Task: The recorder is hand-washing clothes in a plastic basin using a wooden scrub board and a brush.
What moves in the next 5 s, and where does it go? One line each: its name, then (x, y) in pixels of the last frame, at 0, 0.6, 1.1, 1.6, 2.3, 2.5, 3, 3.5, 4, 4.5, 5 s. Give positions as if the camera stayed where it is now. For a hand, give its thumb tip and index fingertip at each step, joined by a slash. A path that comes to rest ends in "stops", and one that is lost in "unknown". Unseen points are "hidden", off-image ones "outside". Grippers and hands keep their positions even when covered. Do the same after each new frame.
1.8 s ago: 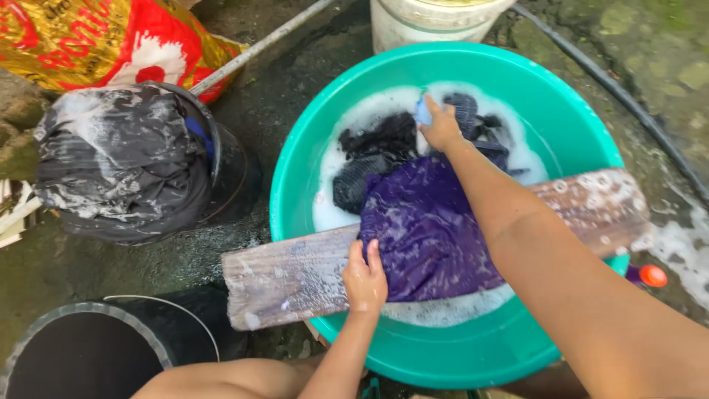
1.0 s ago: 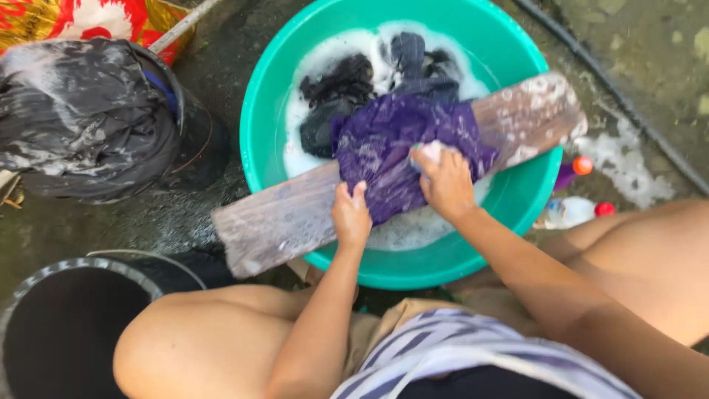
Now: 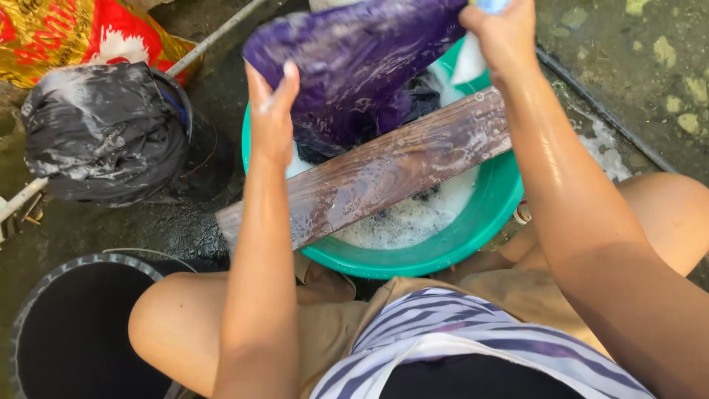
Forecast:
purple shorts: (352, 61) (369, 140) (370, 145) (371, 144) (377, 140) (381, 140) (379, 139) (372, 140) (376, 141) (373, 110) (377, 95)
soap bar in blue and white wrapper: (479, 39) (394, 133) (448, 99) (396, 109) (319, 136) (348, 171) (357, 184) (368, 149) (438, 126) (426, 117) (509, 43)
left hand: (292, 63)/(272, 38) (351, 183)/(351, 199) (350, 187)/(352, 199) (351, 184)/(355, 195) (341, 188)/(346, 197) (345, 186)/(351, 194) (345, 183)/(353, 191) (337, 183)/(341, 199) (311, 116)/(347, 114) (327, 78)/(367, 72) (279, 103)/(301, 92)
right hand: (467, 8)/outside (398, 152)/(381, 137) (434, 107)/(429, 99) (392, 124)/(389, 108) (318, 149)/(309, 130) (368, 193)/(350, 171) (364, 193)/(352, 175) (376, 162)/(373, 137) (426, 114)/(451, 108) (419, 101)/(406, 103) (509, 17)/(499, 17)

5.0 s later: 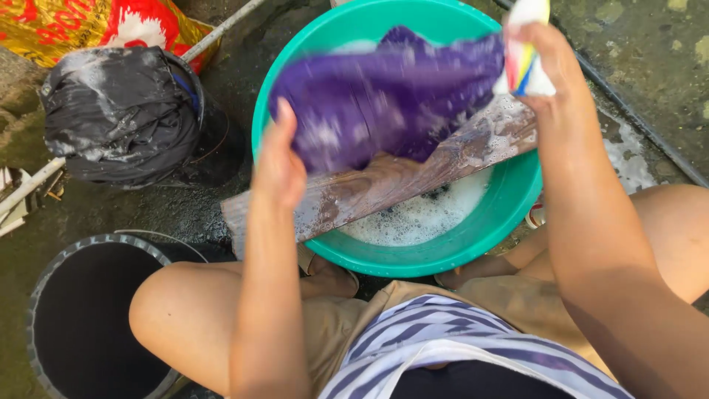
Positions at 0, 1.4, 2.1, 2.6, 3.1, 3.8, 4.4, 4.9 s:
purple shorts: (382, 100) (399, 143) (390, 142) (390, 139) (379, 147) (376, 148) (387, 116) (403, 151)
soap bar in blue and white wrapper: (525, 53) (348, 152) (334, 164) (391, 160) (396, 121) (442, 81) (505, 70) (455, 200)
left hand: (281, 103)/(305, 92) (343, 177)/(363, 173) (340, 175)/(358, 170) (335, 169)/(352, 168) (343, 149)/(365, 155) (345, 178)/(357, 179) (298, 133)/(328, 122) (339, 158)/(365, 165)
right hand: (526, 26)/(516, 25) (347, 168)/(332, 147) (357, 175)/(339, 161) (403, 177)/(393, 152) (403, 143)/(405, 132) (433, 94)/(430, 85) (501, 60)/(486, 66) (463, 208)/(460, 200)

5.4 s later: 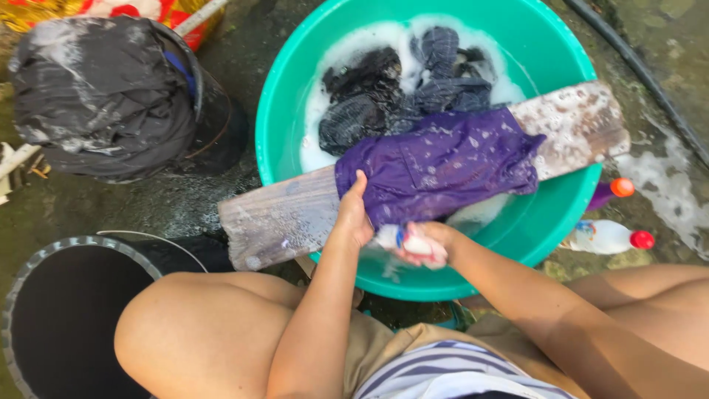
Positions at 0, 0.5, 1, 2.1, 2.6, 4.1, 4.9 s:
purple shorts: (438, 166) (425, 164) (428, 164) (427, 166) (420, 157) (392, 85) (414, 149)
soap bar in blue and white wrapper: (408, 242) (504, 127) (508, 96) (523, 114) (469, 124) (544, 50) (389, 151)
left hand: (362, 170)/(385, 176) (367, 166)/(390, 173) (362, 165)/(390, 167) (374, 180)/(375, 178) (373, 177)/(361, 176) (306, 79)/(336, 84) (346, 177)/(360, 180)
right hand: (408, 227)/(392, 249) (503, 148)/(486, 124) (491, 115)/(484, 92) (504, 125)/(501, 113) (462, 137)/(454, 126) (536, 67)/(526, 63) (384, 172)/(403, 145)

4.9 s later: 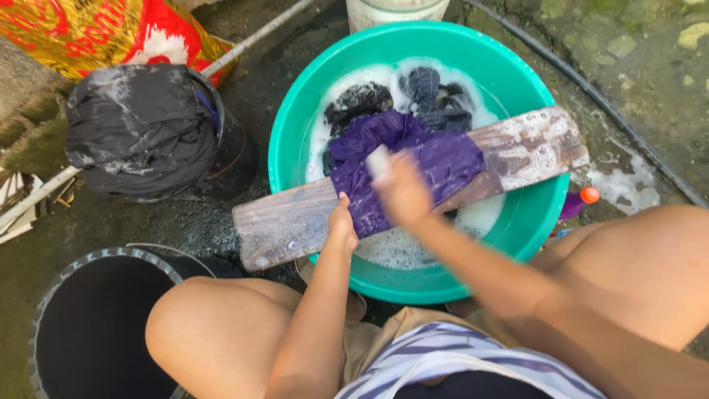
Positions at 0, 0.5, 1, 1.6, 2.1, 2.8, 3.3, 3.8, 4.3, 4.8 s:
purple shorts: (404, 164) (410, 160) (406, 160) (391, 163) (413, 167) (415, 172) (409, 174) (411, 171) (412, 169) (392, 57)
soap bar in blue and white wrapper: (380, 164) (360, 200) (489, 127) (459, 145) (520, 191) (401, 253) (458, 138) (413, 151) (467, 157) (496, 77)
left hand: (342, 190)/(356, 194) (350, 189)/(364, 192) (343, 164)/(354, 162) (356, 174)/(385, 174) (350, 178)/(368, 177) (349, 192)/(367, 195) (352, 195)/(365, 196) (351, 192)/(359, 196) (356, 175)/(356, 167) (302, 67)/(325, 45)
right hand: (376, 182)/(393, 159) (364, 207)/(351, 191) (481, 133)/(487, 123) (450, 150)/(450, 137) (507, 200)/(514, 188) (394, 238)/(384, 258) (452, 159)/(450, 135) (411, 155)/(410, 149) (462, 149)/(475, 129) (498, 61)/(489, 43)

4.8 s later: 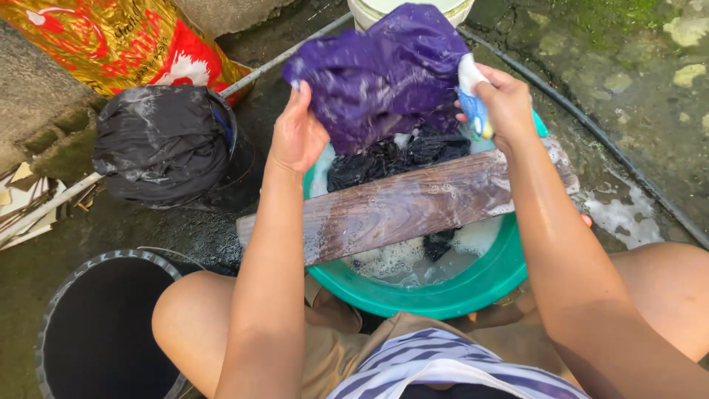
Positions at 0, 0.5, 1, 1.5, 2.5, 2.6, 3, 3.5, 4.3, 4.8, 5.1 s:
purple shorts: (380, 78) (389, 177) (399, 176) (398, 175) (397, 165) (396, 169) (385, 174) (394, 175) (403, 175) (410, 172) (415, 173)
soap bar in blue and white wrapper: (474, 98) (496, 255) (461, 258) (390, 249) (378, 207) (358, 197) (450, 139) (472, 148) (389, 167) (364, 197) (361, 167)
left hand: (300, 82)/(321, 65) (353, 207)/(351, 211) (346, 206)/(350, 210) (348, 190)/(370, 199) (350, 199)/(371, 198) (348, 199)/(371, 199) (351, 197)/(367, 201) (350, 192)/(355, 202) (361, 196)/(377, 196) stops
right hand: (475, 84)/(467, 69) (487, 259)/(494, 244) (457, 266)/(461, 238) (385, 242)/(369, 245) (386, 217)/(374, 206) (367, 207)/(354, 194) (446, 149)/(447, 150) (471, 148)/(478, 134) (389, 178)/(395, 163) (368, 210)/(367, 200) (369, 173)/(368, 169)

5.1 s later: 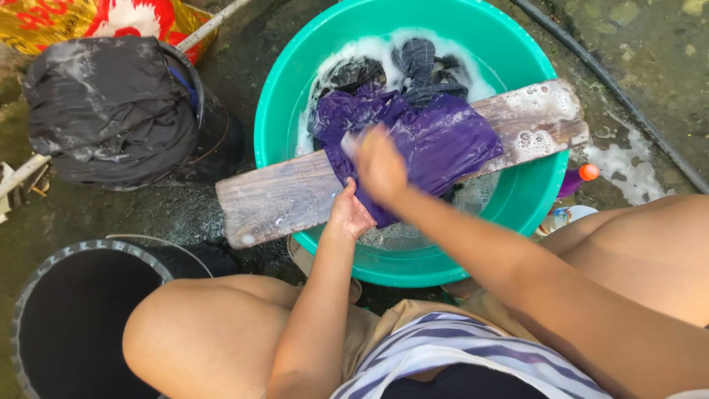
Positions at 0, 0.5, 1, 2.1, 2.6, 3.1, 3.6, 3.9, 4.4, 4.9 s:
purple shorts: (412, 146) (406, 148) (400, 152) (428, 163) (403, 145) (424, 148) (436, 176) (454, 227) (427, 142) (415, 152)
soap bar in blue and white wrapper: (352, 144) (338, 184) (436, 97) (361, 182) (431, 93) (508, 197) (518, 211) (524, 220) (496, 55) (437, 87)
wooden scrub board: (402, 163) (402, 163) (402, 163) (402, 163) (398, 146) (403, 138) stops
left hand: (353, 180)/(375, 179) (348, 183)/(369, 182) (320, 125)/(347, 123) (354, 190)/(369, 185) (345, 158)/(354, 159) (369, 173)/(389, 180) (495, 262)/(503, 244) (462, 236)/(480, 221) (366, 147)/(366, 143) (348, 165)/(352, 158)
right hand: (362, 151)/(361, 146) (367, 169)/(363, 164) (430, 88)/(425, 108) (378, 180)/(367, 167) (427, 88)/(422, 84) (504, 199)/(487, 189) (460, 191)/(453, 169) (491, 195)/(480, 186) (490, 52)/(533, 25) (430, 111)/(435, 93)

